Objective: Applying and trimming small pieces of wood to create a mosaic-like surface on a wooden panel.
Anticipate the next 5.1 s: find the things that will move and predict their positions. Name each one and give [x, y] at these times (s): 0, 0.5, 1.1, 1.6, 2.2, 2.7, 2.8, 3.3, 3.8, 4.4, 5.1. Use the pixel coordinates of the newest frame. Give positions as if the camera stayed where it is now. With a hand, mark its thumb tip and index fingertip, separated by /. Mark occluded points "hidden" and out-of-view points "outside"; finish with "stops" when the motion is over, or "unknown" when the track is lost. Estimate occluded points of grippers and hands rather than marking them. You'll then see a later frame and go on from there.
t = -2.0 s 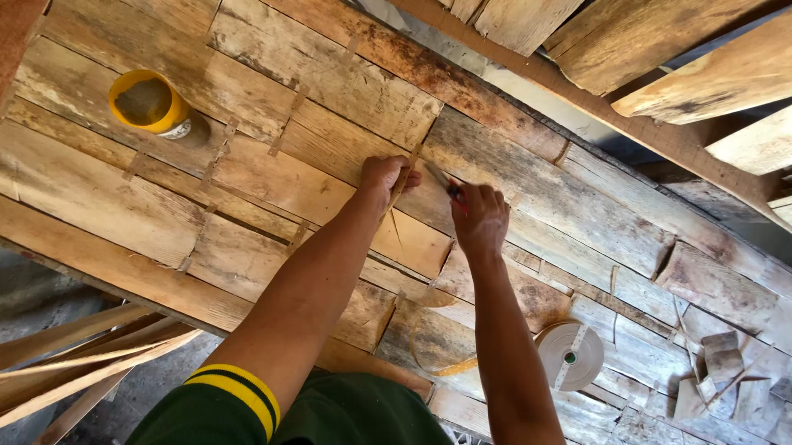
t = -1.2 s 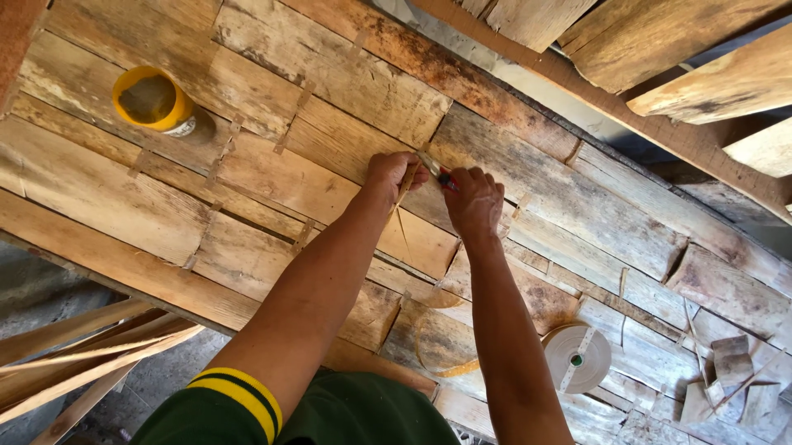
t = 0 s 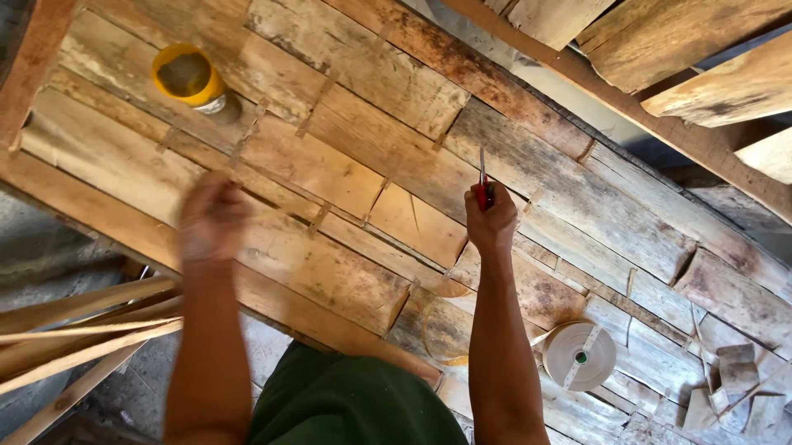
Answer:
red-handled utility knife: [484, 188] [419, 273] [431, 337] [384, 376] [324, 410] [383, 405] [399, 400] [519, 408] [553, 266] [586, 255] [599, 252]
short strip of brown paper tape: [254, 213] [325, 273] [402, 338] [361, 368] [313, 397] [359, 396] [375, 397] [488, 396] [461, 384] [428, 369] [415, 368]
left hand: [209, 180]/[214, 176] [350, 283]/[352, 285] [403, 344]/[406, 345] [368, 373]/[369, 369] [319, 386]/[325, 384] [359, 400]/[361, 395] [373, 405]/[376, 399] [488, 397]/[488, 391] [463, 386]/[463, 380] [427, 376]/[428, 366] [415, 375]/[415, 366]
right hand: [470, 191]/[478, 189] [404, 278]/[405, 265] [413, 344]/[419, 328] [380, 382]/[383, 368] [318, 410]/[324, 394] [367, 404]/[379, 384] [384, 400]/[395, 383] [506, 405]/[516, 393] [552, 270]/[561, 267] [583, 259]/[591, 256] [609, 266]/[617, 263]

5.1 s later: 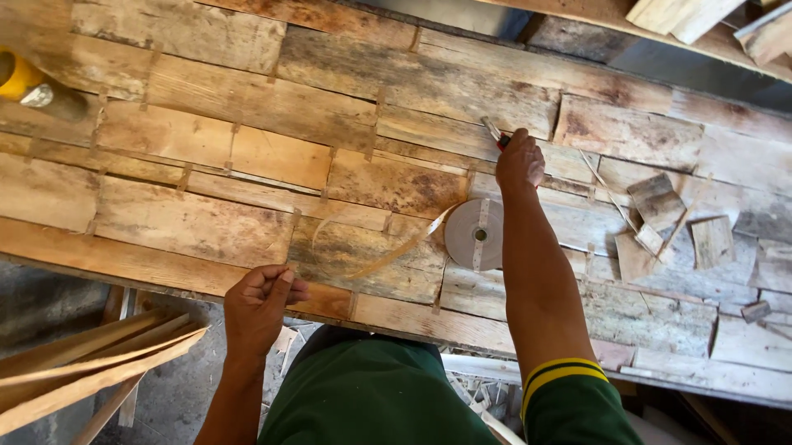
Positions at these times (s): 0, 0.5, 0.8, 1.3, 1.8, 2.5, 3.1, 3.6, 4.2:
red-handled utility knife: [500, 138] [620, 230] [670, 278] [667, 247] [479, 218] [455, 222] [357, 151] [345, 146] [459, 251]
short strip of brown paper tape: [291, 269] [290, 260] [293, 262] [356, 309] [368, 348] [275, 365] [251, 377] [284, 350] [433, 265]
roll of brown paper tape: [479, 235] [479, 235] [479, 235] [479, 235] [479, 235] [458, 240] [352, 175] [337, 164] [348, 168]
left hand: [290, 275]/[293, 270] [286, 268]/[291, 264] [290, 269]/[292, 264] [353, 316]/[354, 309] [369, 353]/[369, 347] [277, 374]/[279, 366] [252, 382]/[255, 374] [284, 359]/[288, 349] [433, 268]/[436, 268]
right hand: [513, 148]/[521, 142] [607, 232]/[620, 236] [651, 278]/[658, 286] [656, 256]/[671, 255] [477, 227]/[491, 189] [459, 232]/[457, 188] [362, 171]/[374, 114] [347, 162]/[367, 113] [443, 258]/[437, 235]

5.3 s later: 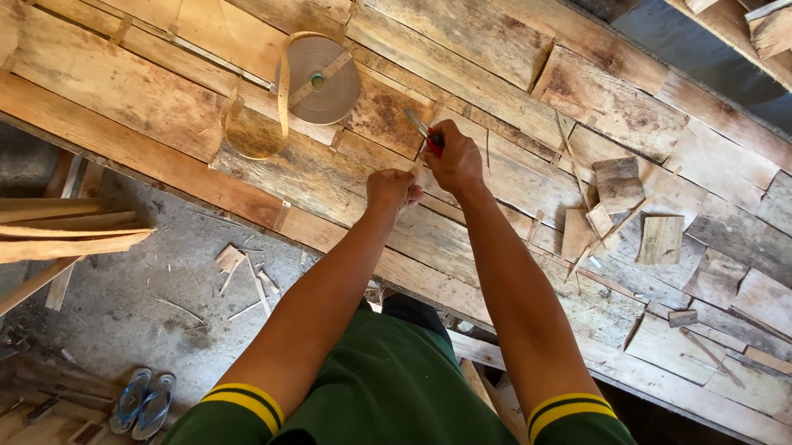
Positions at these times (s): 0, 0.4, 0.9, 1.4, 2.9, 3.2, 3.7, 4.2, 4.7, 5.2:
red-handled utility knife: [429, 137] [420, 137] [414, 139] [441, 130] [435, 166] [433, 165] [435, 167] [447, 162] [415, 154] [468, 197]
short strip of brown paper tape: [415, 167] [415, 165] [415, 165] [417, 165] [402, 181] [399, 182] [399, 184] [384, 179] [306, 153] [442, 196]
left hand: [416, 170]/[414, 182] [413, 164]/[412, 175] [410, 164]/[412, 175] [412, 165]/[412, 178] [407, 165]/[408, 167] [405, 164]/[407, 165] [404, 166]/[406, 168] [386, 156]/[389, 156] [299, 154]/[306, 151] [439, 200]/[442, 200]
right hand: [422, 153]/[435, 133] [419, 145]/[428, 128] [414, 144]/[425, 131] [423, 148]/[448, 128] [435, 176]/[438, 162] [433, 173]/[435, 160] [434, 175]/[436, 162] [440, 171]/[449, 156] [410, 164]/[424, 154] [447, 198]/[442, 193]

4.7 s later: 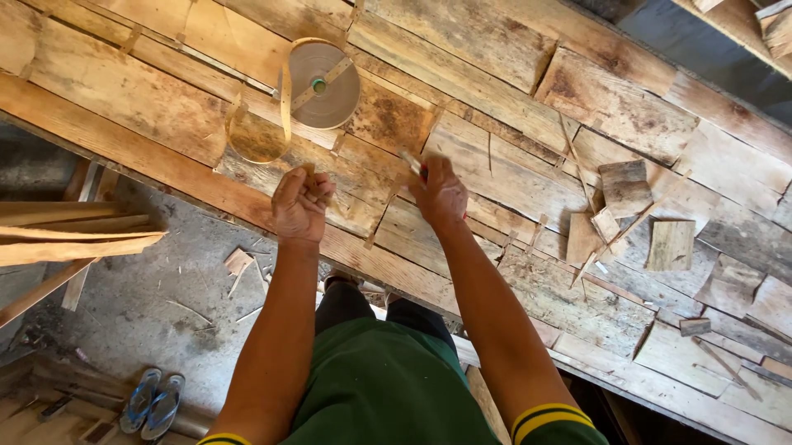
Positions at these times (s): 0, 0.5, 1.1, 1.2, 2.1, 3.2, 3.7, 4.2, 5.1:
red-handled utility knife: [418, 168] [470, 211] [522, 207] [555, 197] [780, 240] [606, 231] [593, 321] [582, 394] [587, 246]
short strip of brown paper tape: [309, 171] [444, 210] [482, 212] [479, 209] [474, 209] [453, 214] [441, 219] [433, 235] [478, 260]
bunch of thin wood strips and scraps: [594, 210] [594, 210] [594, 210] [594, 210] outside [599, 233] [588, 411] hidden hidden
left hand: [303, 171]/[310, 168] [442, 214]/[445, 214] [483, 217]/[483, 219] [479, 215]/[480, 215] [473, 212]/[474, 211] [452, 219]/[453, 215] [438, 223]/[440, 223] [431, 241]/[433, 238] [478, 268]/[475, 262]
right hand: [414, 177]/[427, 168] [449, 213]/[445, 207] [514, 207]/[515, 204] [560, 186]/[558, 186] outside [603, 238]/[618, 232] [580, 405]/[582, 420] [583, 386]/[580, 388] [585, 253]/[595, 256]

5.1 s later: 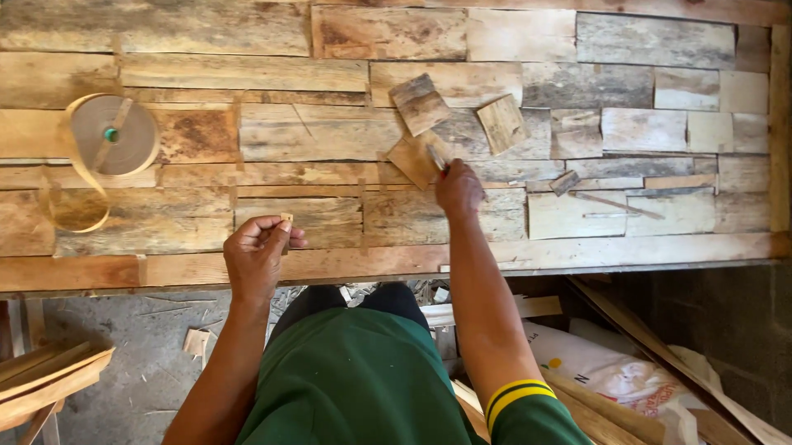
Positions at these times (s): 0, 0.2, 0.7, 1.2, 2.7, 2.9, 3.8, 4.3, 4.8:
red-handled utility knife: [442, 164] [444, 157] [607, 207] [624, 222] [558, 189] [557, 188] [534, 177] [590, 310] [563, 315]
short strip of brown paper tape: [286, 219] [322, 212] [353, 216] [374, 211] [362, 215] [362, 215] [357, 217] [360, 207] [363, 203]
thin wooden sliver: [616, 205] [616, 205] [616, 205] [601, 214] [513, 184] [511, 188] [530, 172] [607, 299] hidden
left hand: [287, 226]/[286, 222] [322, 219]/[321, 217] [353, 221]/[351, 219] [374, 215]/[373, 213] [363, 219]/[364, 218] [362, 220]/[363, 219] [357, 221]/[356, 218] [360, 211]/[361, 210] [362, 208]/[363, 206]
right hand: [442, 172]/[454, 170] [445, 168]/[452, 160] [614, 218]/[618, 203] [613, 213]/[611, 210] [514, 183]/[515, 179] [514, 181]/[515, 182] [534, 178]/[540, 177] [593, 288]/[593, 289] [564, 296]/[562, 308]

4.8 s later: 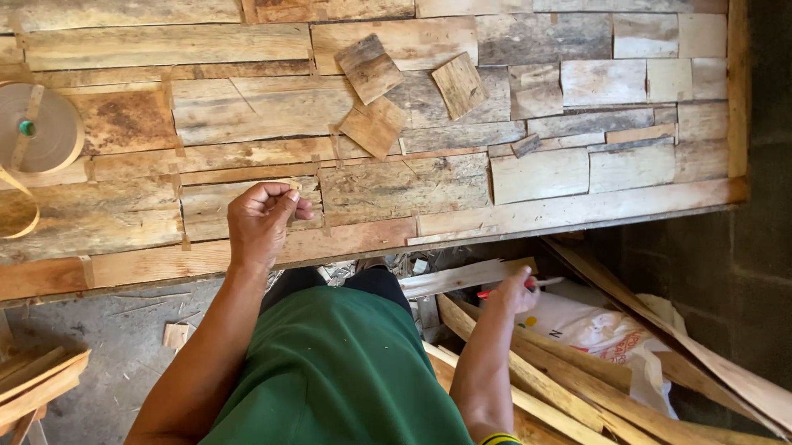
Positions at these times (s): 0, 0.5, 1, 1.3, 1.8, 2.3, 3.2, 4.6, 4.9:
red-handled utility knife: [526, 284] [416, 145] [413, 142] [409, 139] [408, 140] [414, 134] [418, 216] [265, 79] [264, 37]
short strip of brown paper tape: [295, 188] [282, 190] [255, 190] [258, 191] [248, 193] [242, 200] [253, 211] [263, 101] [272, 103]
left hand: [294, 193]/[295, 191] [281, 195]/[283, 193] [256, 196]/[257, 195] [259, 196]/[261, 194] [249, 199]/[252, 197] [240, 202]/[244, 201] [254, 212]/[257, 210] [272, 105]/[275, 117] [272, 105]/[275, 116]
right hand: [526, 265]/[525, 277] [409, 151]/[418, 156] [407, 147]/[418, 145] [402, 149]/[412, 147] [404, 146]/[412, 141] [409, 148]/[416, 145] [406, 226]/[417, 222] [256, 89]/[267, 83] [260, 52]/[264, 34]

